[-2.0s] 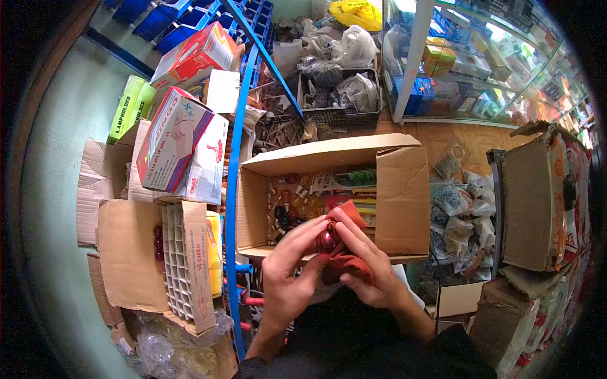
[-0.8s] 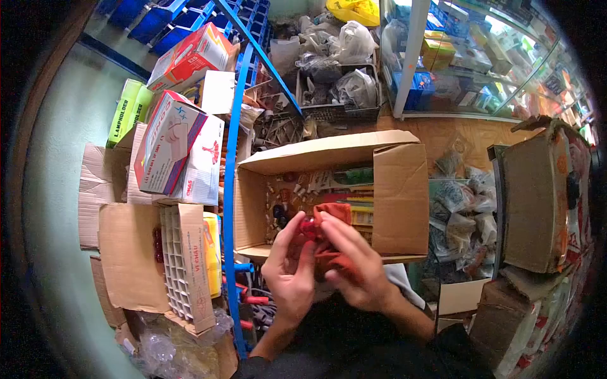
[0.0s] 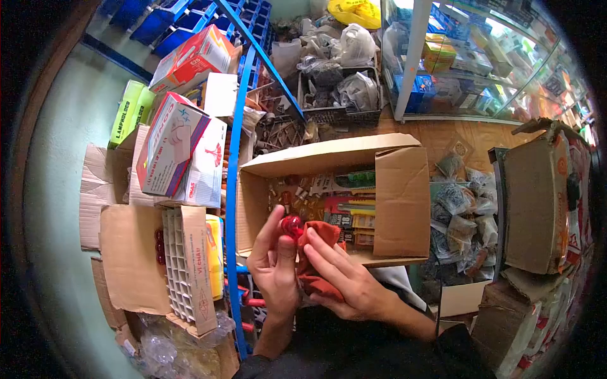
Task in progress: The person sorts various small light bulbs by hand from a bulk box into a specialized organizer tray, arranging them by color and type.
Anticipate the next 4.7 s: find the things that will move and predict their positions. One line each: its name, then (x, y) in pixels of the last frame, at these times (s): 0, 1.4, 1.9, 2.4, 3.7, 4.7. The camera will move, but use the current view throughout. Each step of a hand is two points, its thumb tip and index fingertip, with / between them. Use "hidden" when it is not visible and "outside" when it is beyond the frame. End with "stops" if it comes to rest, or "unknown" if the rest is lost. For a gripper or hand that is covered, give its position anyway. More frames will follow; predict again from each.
orange-red cloth: (319, 258) (335, 263) (352, 245) (357, 251) (382, 231) (387, 235)
small red light bulb: (292, 226) (318, 236) (316, 240) (327, 233) (349, 244) (352, 249)
left hand: (287, 236)/(278, 209) (316, 247)/(308, 219) (308, 251)/(303, 223) (332, 249)/(313, 216) (349, 253)/(343, 226) (355, 263)/(348, 236)
right hand: (308, 298)/(302, 245) (321, 289)/(324, 223) (335, 272)/(339, 225) (333, 263)/(344, 233) (357, 221)/(386, 208) (358, 225)/(384, 213)

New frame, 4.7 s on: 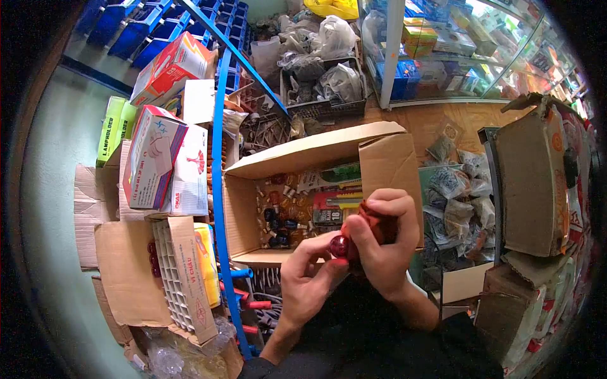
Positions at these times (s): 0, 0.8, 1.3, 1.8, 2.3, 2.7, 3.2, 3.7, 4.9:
orange-red cloth: (374, 229) (366, 235) (374, 232) (378, 229) (368, 238) (358, 228) (356, 233) (350, 251) (364, 262)
left hand: (344, 261)/(335, 233) (341, 259)/(326, 226) (341, 261)/(334, 233) (346, 262)/(331, 227) (327, 247)/(327, 218) (322, 249)/(327, 231) (336, 269)/(337, 250) (342, 261)/(333, 243) (259, 192)/(258, 180)
right hand: (342, 222)/(368, 207) (335, 228)/(360, 212) (345, 220)/(371, 207) (348, 217)/(375, 204) (334, 230)/(363, 214) (326, 226)/(349, 209) (334, 210)/(353, 203) (345, 211)/(349, 212) (354, 236)/(366, 225)

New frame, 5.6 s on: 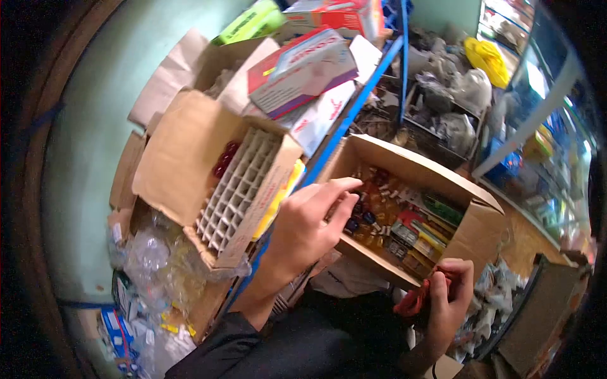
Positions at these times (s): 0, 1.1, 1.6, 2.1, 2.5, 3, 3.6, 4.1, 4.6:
orange-red cloth: (417, 297) (428, 291) (443, 278) (445, 277) (449, 277) (439, 274) stops
small red light bulb: (219, 171) (319, 241) (415, 250) (414, 252) (415, 270) (402, 264) (416, 258) (412, 247) (412, 251)
left hand: (353, 197)/(355, 181) (297, 239)/(322, 205) (415, 271)/(423, 232) (410, 254)/(412, 234) (410, 266)/(425, 256) (408, 268)/(420, 251) (413, 268)/(418, 245) (408, 252)/(411, 227) (412, 257)/(420, 231)
right hand: (431, 271)/(444, 268) (459, 259)/(448, 253) (432, 248)/(445, 252) (428, 254)/(447, 259) (434, 258)/(454, 260) (417, 264)/(434, 267) (434, 255)/(452, 247) (417, 267)/(440, 261) (422, 258)/(445, 256)

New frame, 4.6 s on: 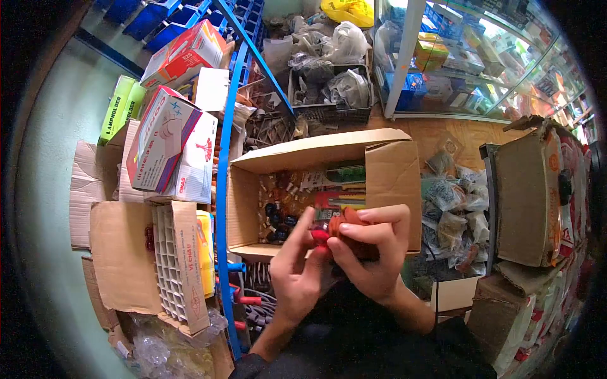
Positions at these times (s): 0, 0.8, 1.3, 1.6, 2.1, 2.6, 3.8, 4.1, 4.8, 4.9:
orange-red cloth: (353, 241) (353, 244) (347, 244) (352, 245) (356, 244) (366, 240) (369, 239) (345, 248) (335, 267) (336, 269)
small red light bulb: (320, 237) (325, 226) (319, 232) (321, 232) (323, 230) (331, 244) (330, 252) (315, 241) (330, 251) (331, 252)
left hand: (322, 242)/(315, 214) (323, 236)/(320, 206) (314, 236)/(312, 209) (323, 240)/(316, 215) (318, 240)/(317, 211) (342, 258)/(334, 217) (327, 260)/(331, 232) (311, 252)/(315, 226) (331, 260)/(319, 235) (333, 261)/(321, 236)
right hand: (327, 240)/(342, 228) (328, 245)/(345, 230) (323, 246)/(343, 233) (327, 243)/(343, 229) (331, 242)/(344, 227) (336, 238)/(354, 222) (339, 233)/(355, 222) (316, 251)/(326, 237) (331, 223)/(323, 224) (331, 227)/(323, 228)

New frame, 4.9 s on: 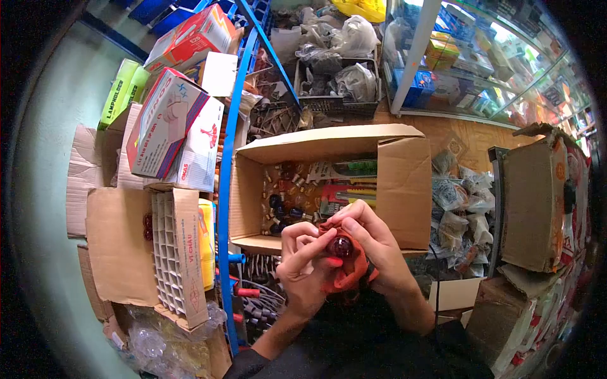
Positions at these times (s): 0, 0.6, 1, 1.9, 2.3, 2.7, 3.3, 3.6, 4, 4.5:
orange-red cloth: (347, 265) (364, 261) (360, 265) (353, 279) (354, 276) (353, 274) (336, 264) (345, 263) (349, 256) (354, 258)
small red light bulb: (341, 247) (280, 194) (287, 188) hidden hidden hidden hidden hidden hidden hidden
small red light bulb: (148, 233) (148, 233) (148, 233) (148, 233) (144, 236) (138, 273) hidden hidden hidden hidden
left hand: (343, 257)/(333, 231) (277, 202)/(273, 183) (281, 193)/(283, 181) (145, 255)/(138, 240) (147, 242)/(137, 231) (136, 287)/(123, 265) (328, 277)/(317, 241) (338, 281)/(331, 235) (345, 283)/(347, 261) (341, 273)/(338, 249)
right hand: (344, 221)/(335, 222) (368, 233)/(367, 224) (353, 248)/(354, 242) (349, 262)/(352, 252) (352, 255)/(354, 247) (359, 245)/(359, 239) (331, 258)/(351, 241) (339, 259)/(364, 242) (338, 262)/(347, 228) (328, 276)/(340, 257)

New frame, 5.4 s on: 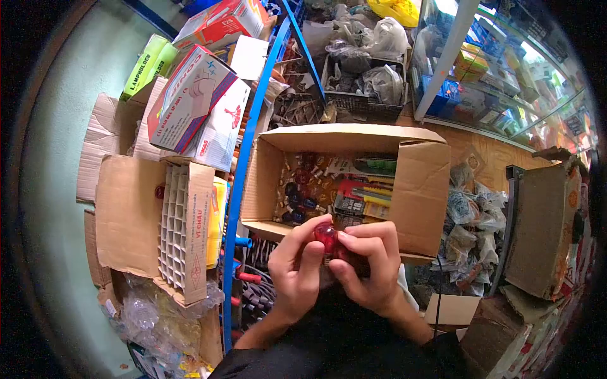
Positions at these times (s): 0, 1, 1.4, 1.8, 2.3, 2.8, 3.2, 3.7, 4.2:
orange-red cloth: (351, 256) (370, 229) (382, 232) (364, 239) (359, 250) (360, 239) (372, 232) (387, 228) (377, 240)
small red light bulb: (325, 236) (344, 220) (351, 238) (330, 223) (338, 218) (331, 221) (339, 212) (351, 223) (365, 248)
left hand: (322, 239)/(321, 215) (343, 228)/(339, 203) (355, 253)/(351, 217) (326, 230)/(329, 203) (326, 221)/(327, 201) (328, 232)/(321, 207) (341, 227)/(333, 194) (354, 237)/(354, 197) (373, 262)/(369, 232)
right hand: (325, 262)/(341, 238) (347, 226)/(368, 215) (357, 229)/(374, 214) (341, 238)/(356, 222) (330, 246)/(344, 232) (338, 240)/(355, 224) (348, 231)/(366, 216) (363, 221)/(378, 210) (377, 223)/(377, 212)

